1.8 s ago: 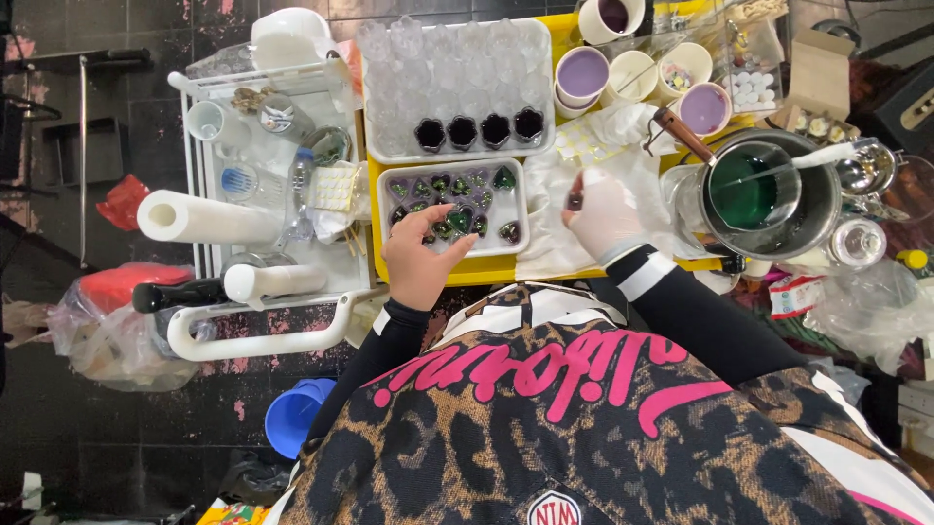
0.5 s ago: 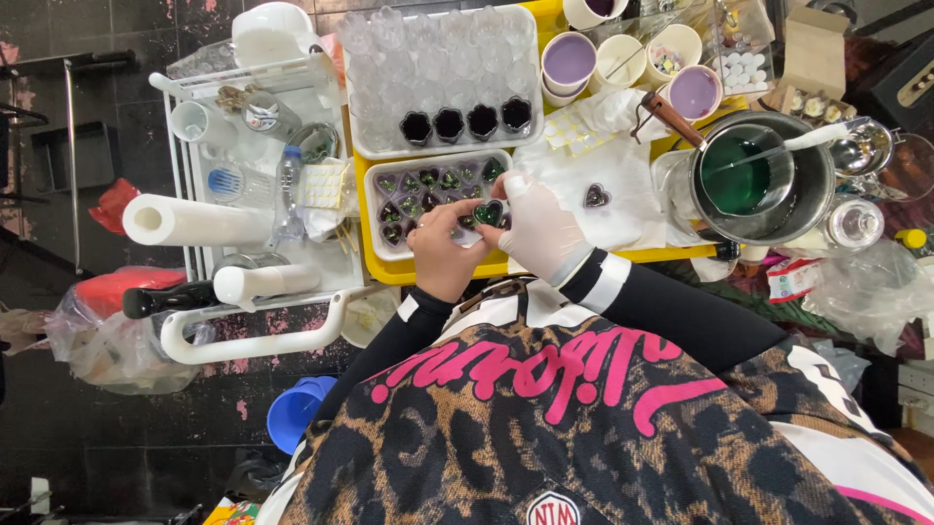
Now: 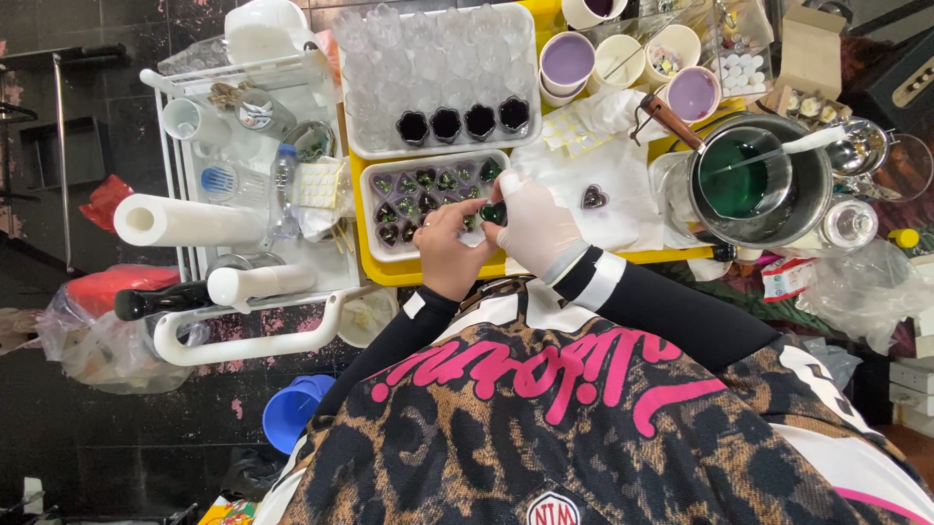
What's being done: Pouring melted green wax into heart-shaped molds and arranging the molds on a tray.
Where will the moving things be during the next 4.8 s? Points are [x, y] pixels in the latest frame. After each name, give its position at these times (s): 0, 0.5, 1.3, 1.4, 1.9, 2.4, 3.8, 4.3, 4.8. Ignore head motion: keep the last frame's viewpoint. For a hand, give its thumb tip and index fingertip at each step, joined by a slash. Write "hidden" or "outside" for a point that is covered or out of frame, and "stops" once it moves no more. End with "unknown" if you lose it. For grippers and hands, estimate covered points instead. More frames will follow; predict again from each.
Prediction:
purple heart mold with green flecks: hidden hidden [501, 223] [500, 222] [507, 210] [558, 181] [549, 180] stops
green wax-filled heart mold: [493, 213] [492, 206] [476, 200] [476, 199] [475, 200] [477, 202] [475, 206] [483, 204] [483, 201]
left hand: [494, 232]/[484, 203] [496, 231]/[483, 200] [485, 221]/[469, 194] [485, 222]/[469, 193] [485, 221]/[466, 195] [486, 223]/[470, 196] [483, 223]/[473, 198] [475, 245]/[431, 195] [460, 251]/[419, 211]
right hand: [485, 228]/[500, 197] [490, 220]/[512, 186] [500, 242]/[509, 207] [502, 242]/[511, 211] [505, 230]/[521, 208] [553, 198]/[571, 176] [475, 216]/[478, 186] [482, 215]/[488, 186] [483, 212]/[488, 186]

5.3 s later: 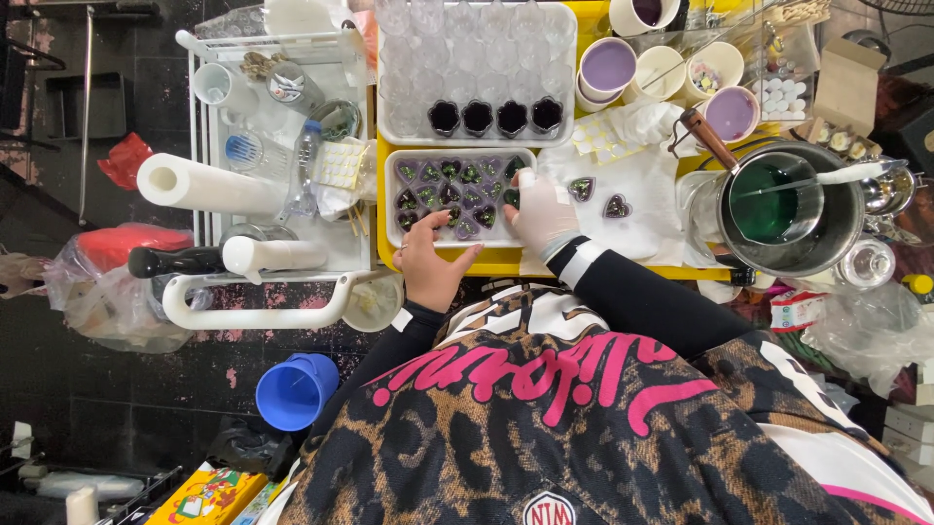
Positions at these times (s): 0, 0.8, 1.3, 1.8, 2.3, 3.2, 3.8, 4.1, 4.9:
purple heart mold with green flecks: [581, 188] [581, 188] [581, 188] [581, 188] [575, 188] [615, 233] [638, 240] [630, 250] [590, 244]
left hand: [480, 249]/[445, 215] [479, 251]/[448, 222] [479, 252]/[449, 223] [479, 252]/[448, 223] [482, 247]/[455, 224] [579, 229]/[603, 214] [590, 231]/[612, 220] [586, 236]/[606, 225] [545, 241]/[564, 225]
right hand: [507, 206]/[516, 183] [514, 215]/[523, 185] [515, 212]/[524, 187] [512, 207]/[523, 184] [559, 210]/[568, 178] [585, 248]/[605, 217] [623, 270]/[641, 219] [619, 270]/[629, 229] [583, 265]/[601, 221]

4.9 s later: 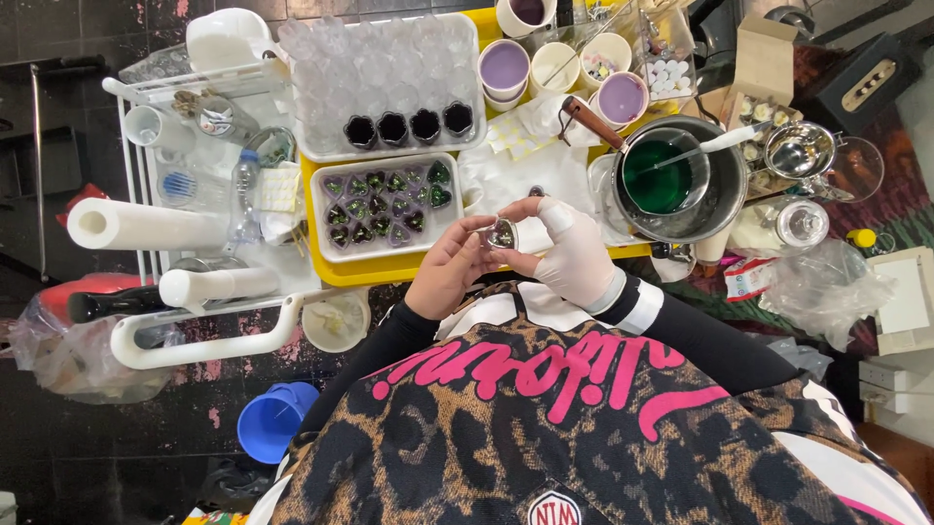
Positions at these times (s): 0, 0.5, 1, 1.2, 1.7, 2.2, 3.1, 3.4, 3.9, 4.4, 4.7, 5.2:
dark purple heart mold: [536, 193] hidden hidden hidden hidden hidden hidden hidden [534, 200] [535, 196] [534, 199] [552, 218]
purple heart mold with green flecks: [502, 235] [493, 222] [501, 199] [508, 202] [515, 202] [513, 202] [510, 199] [508, 199] [508, 196] [508, 196] [508, 196] hidden
purple heart mold with green flecks: hidden hidden hidden hidden hidden hidden hidden hidden hidden [438, 183] [485, 166] [540, 177]
left hand: [474, 237]/[492, 220] [438, 230]/[448, 213] [395, 247]/[396, 231] [408, 250]/[399, 236] [432, 226]/[410, 198] [433, 220]/[410, 198] [433, 215]/[407, 193] [433, 217]/[409, 193] [431, 214]/[409, 192] [454, 209]/[435, 178] [492, 193]/[479, 160] [535, 201]/[535, 169]
right hand: [501, 256]/[512, 211] [490, 240]/[500, 201] [495, 213]/[504, 190] [503, 217]/[510, 195] [509, 217]/[516, 192] [503, 219]/[516, 185] [504, 217]/[518, 184] [504, 218]/[517, 184] [509, 224]/[526, 178] [521, 220]/[534, 175] [523, 214]/[532, 177] [540, 235]/[548, 197]

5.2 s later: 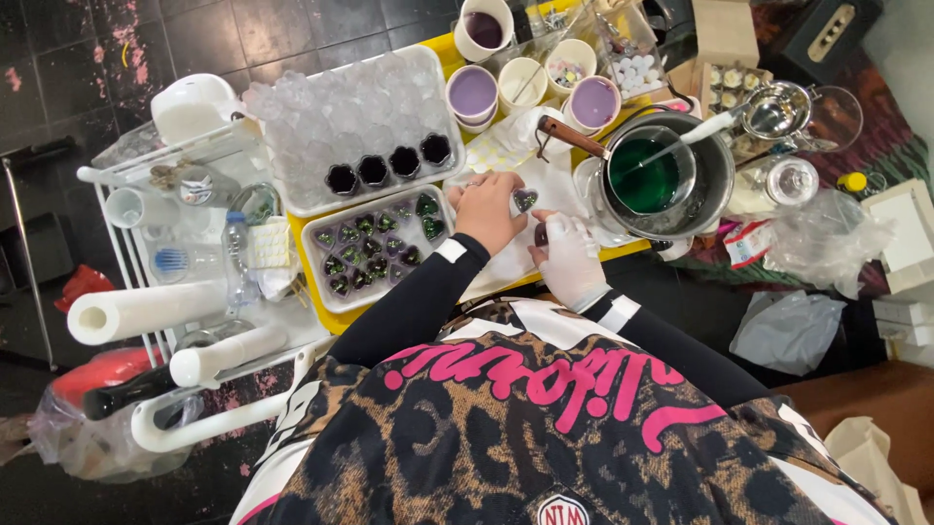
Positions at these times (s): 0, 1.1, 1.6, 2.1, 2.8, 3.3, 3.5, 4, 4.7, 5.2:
dark purple heart mold: [541, 233] [558, 244] [534, 247] [522, 250] [529, 246] [529, 246] [533, 246] [558, 241] [570, 247] [514, 245]
purple heart mold with green flecks: hidden [515, 220] [455, 271] [449, 270] [466, 275] stops
purple heart mold with green flecks: [524, 200] [559, 225] stops
left hand: [522, 219]/[517, 189] [515, 236]/[511, 208] [466, 280]/[450, 254] [466, 270]/[437, 239] [456, 282]/[435, 239] [440, 249]/[417, 224] [441, 242]/[413, 222] [466, 226]/[444, 201] [523, 243]/[509, 202] [412, 272]/[389, 257]
right hand: [533, 251]/[535, 215] [548, 261]/[550, 222] [529, 264]/[526, 226] [517, 269]/[509, 230] [522, 265]/[517, 226] [524, 264]/[518, 226] [527, 264]/[522, 225] [549, 259]/[551, 219] [557, 263]/[561, 223] [510, 263]/[501, 225]

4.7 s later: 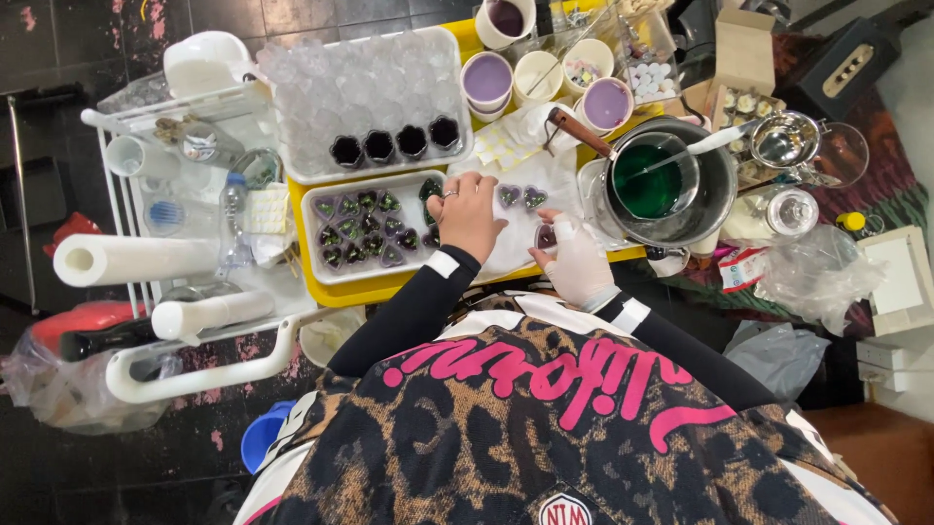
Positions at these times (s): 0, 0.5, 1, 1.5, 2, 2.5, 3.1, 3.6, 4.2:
dark purple heart mold: [546, 235] [485, 228] [492, 202] [493, 193] [493, 191] [493, 190] [493, 190] [493, 195] [494, 201]
left hand: [503, 229]/[493, 185] [389, 244]/[367, 226] [416, 268]/[393, 254] [422, 264]/[402, 248] [428, 265]/[408, 250] [430, 262]/[413, 248] [427, 265]/[415, 249] [423, 264]/[407, 245] [387, 279]/[373, 269]
right hand: [533, 250]/[540, 211] [485, 245]/[480, 204] [493, 217]/[489, 178] [492, 206]/[490, 167] [492, 206]/[489, 165] [495, 204]/[489, 161] [497, 205]/[490, 160] [466, 226]/[471, 203] [419, 271]/[403, 243]

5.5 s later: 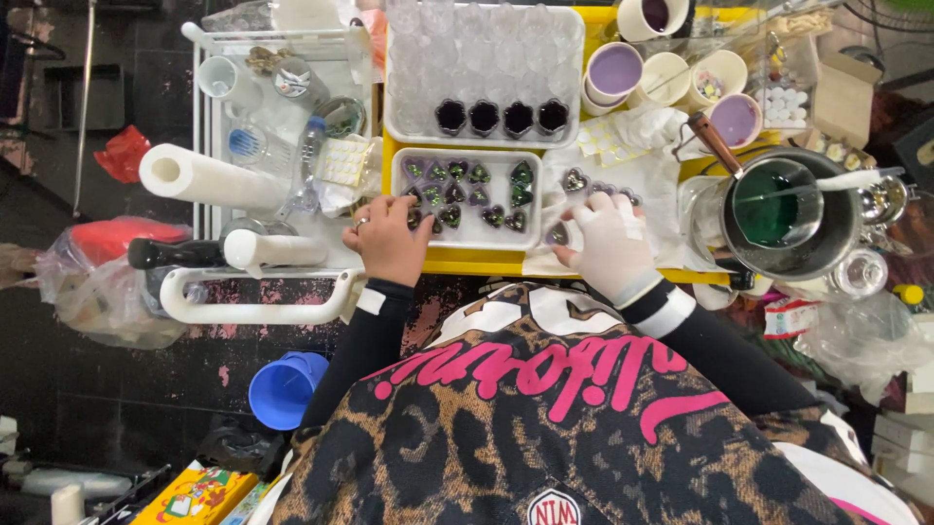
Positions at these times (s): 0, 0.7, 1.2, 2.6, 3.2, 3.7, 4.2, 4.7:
purple heart mold with green flecks: [556, 233] [605, 251] [606, 252] [603, 233] [604, 238] [611, 233] stops
left hand: [431, 223]/[413, 202] [431, 204]/[430, 200] [425, 200]/[428, 200] [565, 230]/[569, 222] [431, 193]/[424, 179] [429, 181]/[427, 183] [440, 176]/[438, 179] [596, 179]/[600, 180]
right hand: [556, 252]/[564, 219] [600, 266]/[617, 240] [601, 267]/[618, 242] [593, 245]/[609, 225] [599, 252]/[616, 228] [607, 266]/[629, 240] [604, 266]/[624, 243] [608, 268]/[628, 250]

